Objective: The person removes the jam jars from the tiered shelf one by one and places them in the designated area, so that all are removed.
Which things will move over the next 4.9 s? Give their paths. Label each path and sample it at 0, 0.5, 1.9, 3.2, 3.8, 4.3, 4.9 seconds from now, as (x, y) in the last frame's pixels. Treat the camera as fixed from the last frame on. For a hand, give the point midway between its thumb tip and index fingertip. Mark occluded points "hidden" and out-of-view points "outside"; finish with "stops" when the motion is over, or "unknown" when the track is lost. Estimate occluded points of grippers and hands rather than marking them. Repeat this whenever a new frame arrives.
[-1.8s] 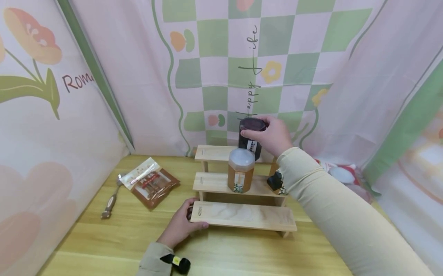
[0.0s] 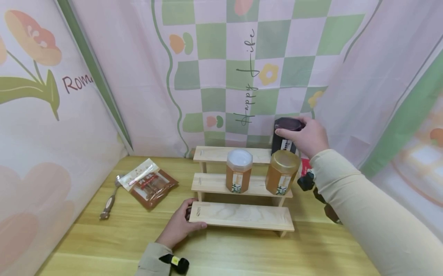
dark purple jam jar: (286, 137) (297, 139) (316, 151) (312, 165) (309, 172) (307, 178) (306, 182)
right hand: (293, 125) (303, 124) (320, 138) (319, 152) (317, 160) (315, 166) (313, 170)

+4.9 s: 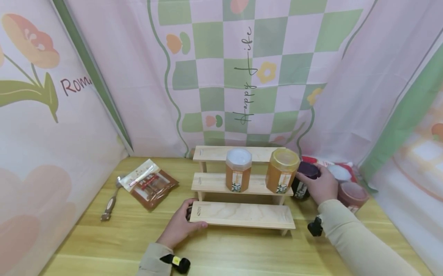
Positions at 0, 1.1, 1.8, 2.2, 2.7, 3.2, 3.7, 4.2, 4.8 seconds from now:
amber jam jar with yellow lid: (282, 170) (282, 170) (282, 170) (282, 170) (282, 170) (282, 171) (283, 171) (292, 174) (311, 180)
right hand: (314, 168) (316, 167) (317, 167) (320, 161) (313, 156) (293, 156) (293, 155) (302, 158) (325, 163)

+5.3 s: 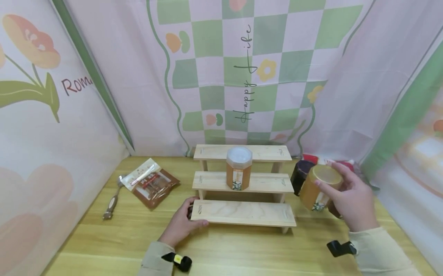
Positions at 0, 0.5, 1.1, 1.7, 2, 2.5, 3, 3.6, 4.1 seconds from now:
amber jam jar with yellow lid: (320, 188) (315, 198) (312, 199) (312, 196) stops
right hand: (333, 172) (329, 182) (326, 186) (326, 181) (328, 176) (302, 165) (262, 157) (246, 156) (249, 157)

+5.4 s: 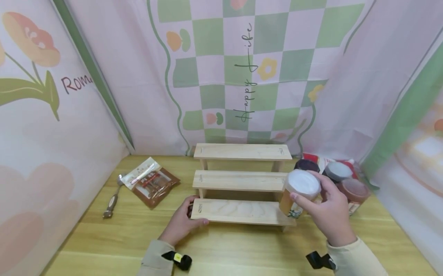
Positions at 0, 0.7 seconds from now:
orange jam jar with white lid: (299, 194) (322, 210)
right hand: (308, 182) (334, 199)

